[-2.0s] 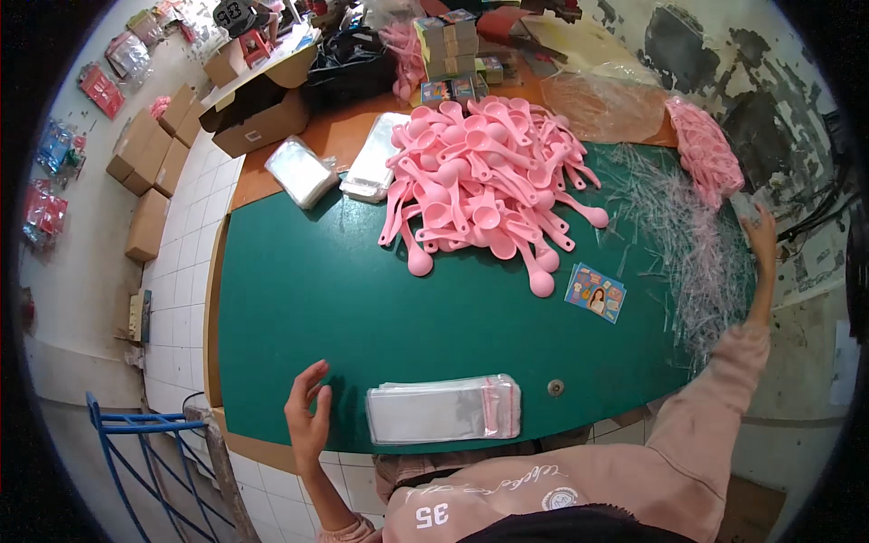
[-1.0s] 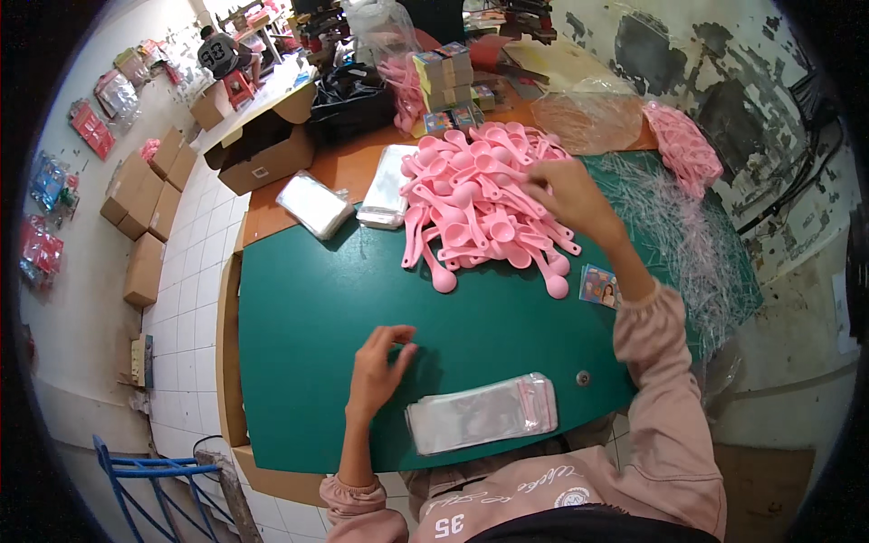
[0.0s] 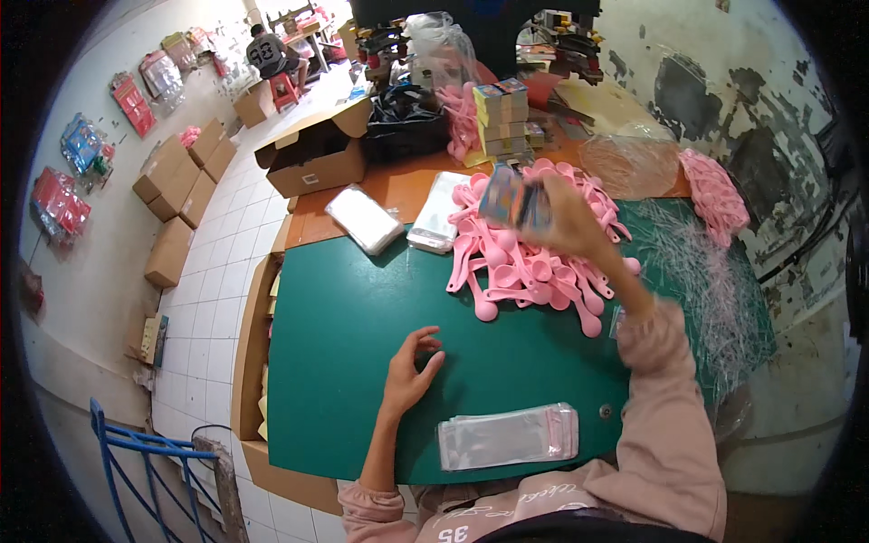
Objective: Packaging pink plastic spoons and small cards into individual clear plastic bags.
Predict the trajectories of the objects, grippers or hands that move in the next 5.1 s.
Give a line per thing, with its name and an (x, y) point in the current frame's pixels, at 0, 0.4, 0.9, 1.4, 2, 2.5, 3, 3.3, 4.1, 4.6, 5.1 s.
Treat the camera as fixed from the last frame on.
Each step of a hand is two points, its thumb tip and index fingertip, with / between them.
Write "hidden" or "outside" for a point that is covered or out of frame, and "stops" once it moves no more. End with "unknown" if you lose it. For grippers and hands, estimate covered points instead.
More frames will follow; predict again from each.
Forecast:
stack of printed cards: (516, 201) (503, 398) (507, 385) (530, 359) (584, 338) (564, 364) (569, 352) (542, 363) (571, 368) (571, 366) (583, 363)
stack of printed cards: (521, 204) (488, 404) (512, 424) (517, 389) (456, 341) (445, 350) (443, 351) (443, 362) stops
yellow paper band: (517, 201) (507, 392) (535, 443) (514, 394) (455, 368) (466, 364) (450, 364) (453, 373) (437, 358) stops
left hand: (442, 360)/(433, 330) (489, 387)/(469, 361) (535, 425)/(489, 386) (519, 413)/(485, 340) (461, 360)/(439, 330) (465, 360)/(441, 327) (454, 354)/(438, 338) (456, 363)/(430, 345) (540, 381)/(547, 339) (539, 380)/(545, 335) (545, 375)/(545, 347)
right hand: (518, 234)/(531, 184) (515, 458)/(533, 398) (523, 449)/(550, 424) (525, 370)/(523, 348) (616, 328)/(607, 318) (554, 372)/(577, 334) (562, 365)/(577, 344) (545, 374)/(548, 353) (575, 383)/(591, 346) (574, 383)/(584, 353) (592, 375)/(601, 351)

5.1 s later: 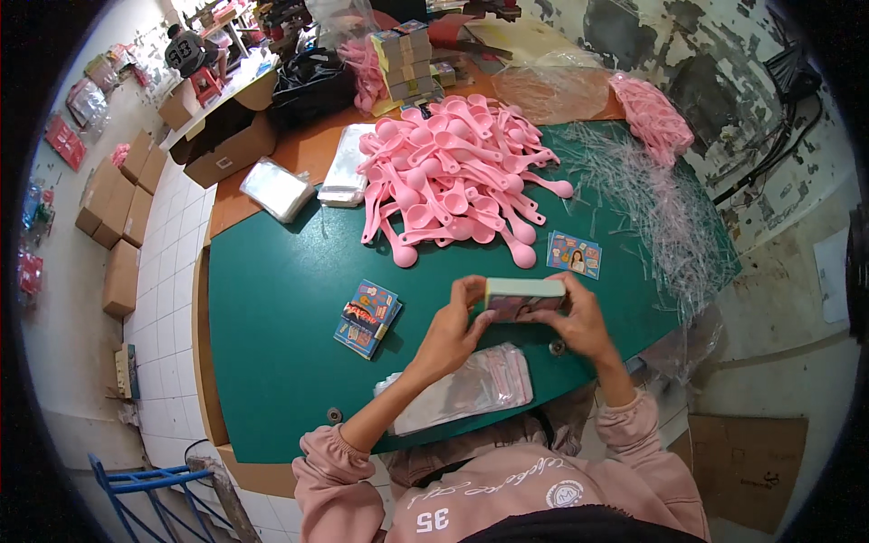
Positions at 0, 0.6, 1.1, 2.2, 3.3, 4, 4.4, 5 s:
stack of printed cards: (524, 299) (579, 248) (577, 255) stops
stack of printed cards: (368, 319) (378, 310) (403, 314) (474, 293) (475, 300) (492, 319) (481, 325) (585, 243)
yellow paper band: (364, 316) (378, 326) (395, 327) (388, 321) (352, 324) (352, 324) (352, 324) (357, 335)
left hand: (485, 318)/(479, 288) (402, 340)/(349, 284) (402, 347)/(366, 283) (393, 346)/(383, 283) (455, 315)/(445, 283) (471, 335)/(470, 306) (462, 345)/(467, 311) (368, 361)/(354, 312)
right hand: (539, 312)/(545, 284) (588, 256)/(591, 248) (482, 289)/(493, 247) (497, 298)/(492, 286) (484, 314)/(498, 297) (497, 335)/(493, 299) (493, 333)/(497, 304) (604, 246)/(614, 224)

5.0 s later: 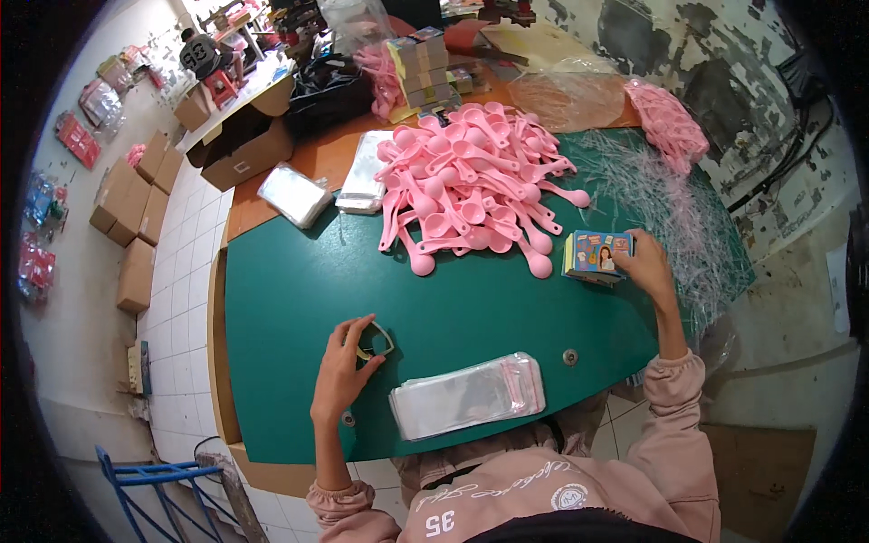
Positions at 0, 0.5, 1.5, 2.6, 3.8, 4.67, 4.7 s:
yellow paper band: (373, 341) (447, 349) hidden hidden hidden hidden hidden
pink plastic spoon: hidden hidden hidden (523, 363) (509, 340) (487, 361) (484, 362)
clear plastic bag: hidden (487, 390) (485, 390) (463, 385) (458, 366) (479, 358) (479, 358)
left hand: (383, 367)/(371, 319) (460, 385)/(429, 315) (469, 387)/(466, 367) (450, 373)/(444, 366) (468, 366)/(466, 347) (478, 359)/(496, 359) (478, 354)/(496, 356)
right hand: (618, 255)/(628, 233) (627, 269)/(631, 245) (704, 294)/(709, 284) (557, 341)/(558, 330) (549, 316)/(558, 308) (517, 329)/(521, 327) (515, 340)/(517, 333)

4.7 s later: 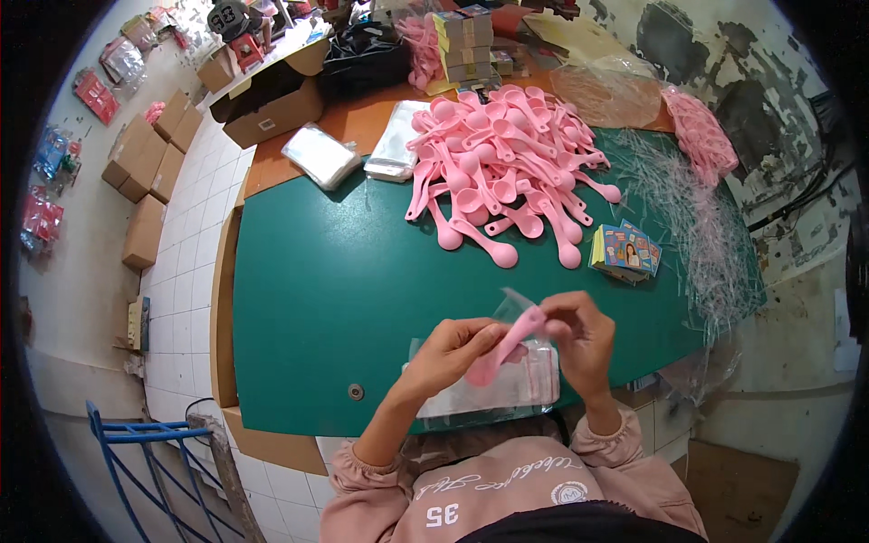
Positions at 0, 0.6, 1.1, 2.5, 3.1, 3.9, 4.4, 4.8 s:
pink plastic spoon: (506, 345) (465, 335) (469, 339) (502, 346) (482, 327) (482, 331) (487, 328) (498, 322)
clear plastic bag: (502, 339) (483, 314) (483, 317) (503, 337) (462, 306) (457, 316) (464, 310) (473, 301)
printed card with yellow back: hidden (639, 249) (540, 306) (501, 327) (460, 288) (452, 300) (458, 294) (469, 289)
left hand: (501, 336)/(517, 340) (470, 293)/(490, 296) (482, 303)/(497, 306) (456, 341)/(458, 297) (457, 360)/(444, 319) (455, 347)/(463, 311) (456, 349)/(483, 341) (459, 353)/(464, 340)
right hand: (544, 325)/(543, 318) (654, 249)/(663, 244) (574, 292)/(574, 280) (538, 328)/(546, 321) (486, 378)/(482, 357) (538, 388)/(543, 372) (581, 315)/(592, 275) (509, 343)/(510, 333)

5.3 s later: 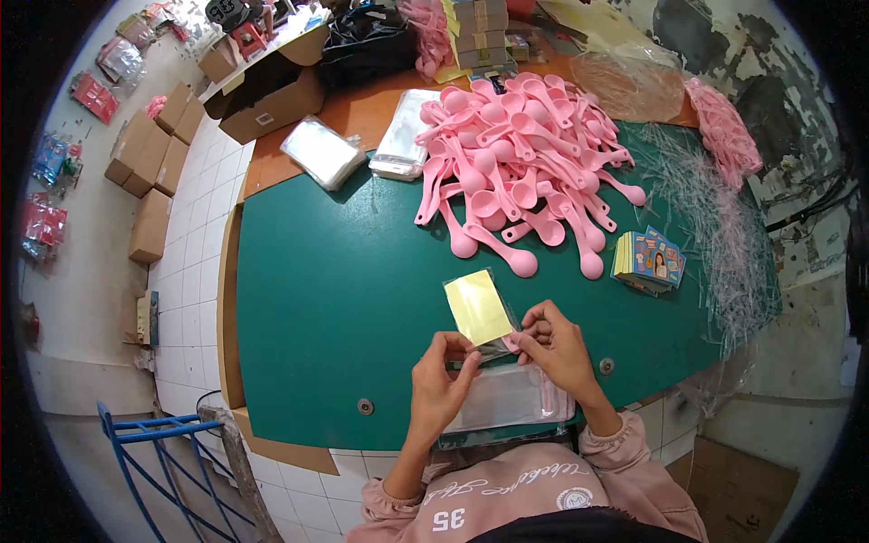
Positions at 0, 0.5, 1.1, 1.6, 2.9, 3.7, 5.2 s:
pink plastic spoon: (511, 341) (490, 343) (347, 299) stops
clear plastic bag: (482, 315) (465, 313) (334, 272) stops
printed card with yellow back: (478, 307) (461, 305) (331, 264) stops
pink plastic spoon: (502, 250) (502, 250) (539, 270) (576, 326) (467, 380) (475, 366) (516, 355)
clear plastic bag: hidden (497, 396) (497, 387) (487, 373) (492, 343) (495, 338) (527, 345)
printed card with yellow back: hidden hidden hidden hidden (657, 257) (553, 325) (511, 340)
left hand: (480, 356)/(467, 351) (449, 351)/(442, 321) (514, 401)/(519, 381) (498, 363)/(496, 350) (493, 329)/(517, 331) (498, 323)/(511, 326) (467, 355)/(455, 309)
right hand: (516, 333)/(525, 328) (512, 320)/(509, 294) (545, 278)/(543, 225) (599, 303)/(604, 287) (636, 293)/(625, 270) (593, 311)/(591, 293) (544, 339)/(553, 326)

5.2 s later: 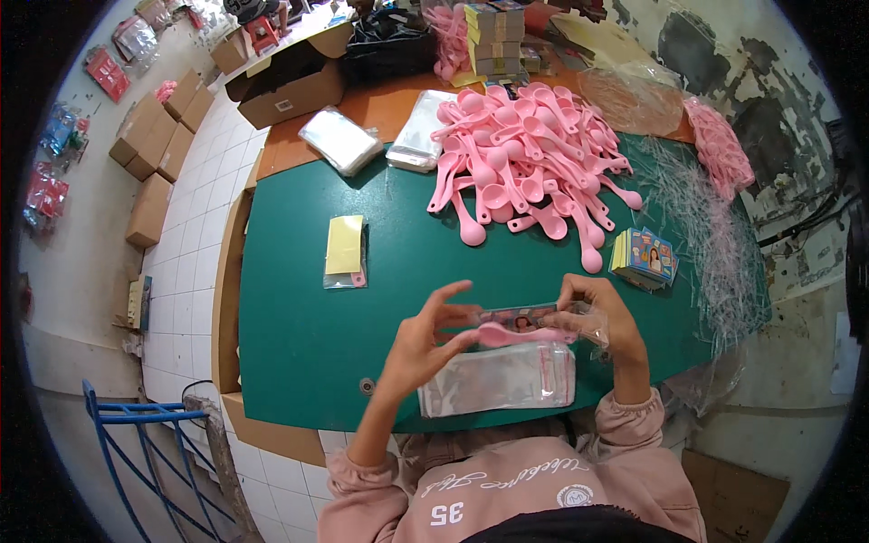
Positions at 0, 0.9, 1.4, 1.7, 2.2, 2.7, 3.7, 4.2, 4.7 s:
pink plastic spoon: (523, 335) (505, 370) (498, 363) (505, 362) (501, 363) (507, 368) (507, 375) (354, 298) (354, 298)
clear plastic bag: (532, 327) (481, 349) (475, 342) (483, 343) (481, 345) (486, 345) (481, 340) (345, 267) (345, 267)
printed card with yellow back: (519, 320) (475, 334) (471, 325) (480, 324) (479, 325) (484, 331) (480, 336) (344, 261) (344, 261)
pink plastic spoon: (585, 242) (585, 242) (585, 242) (585, 242) (585, 242) (585, 242) (585, 242) (587, 217) (595, 268)
left hand: (475, 335)/(465, 290) (471, 407)/(448, 363) (474, 392)/(453, 348) (473, 395)/(485, 374) (467, 391)/(483, 377) (464, 398)/(478, 380) (468, 380)/(460, 368) (431, 325)/(424, 304) (512, 354)/(515, 338)
right hand: (548, 323)/(557, 312) (493, 423)/(492, 409) (521, 434)/(521, 418) (704, 272)/(704, 256) (718, 275)/(718, 266) (518, 388)/(518, 372) (515, 367)/(513, 349) (583, 231)/(590, 214) (599, 254)/(601, 226)

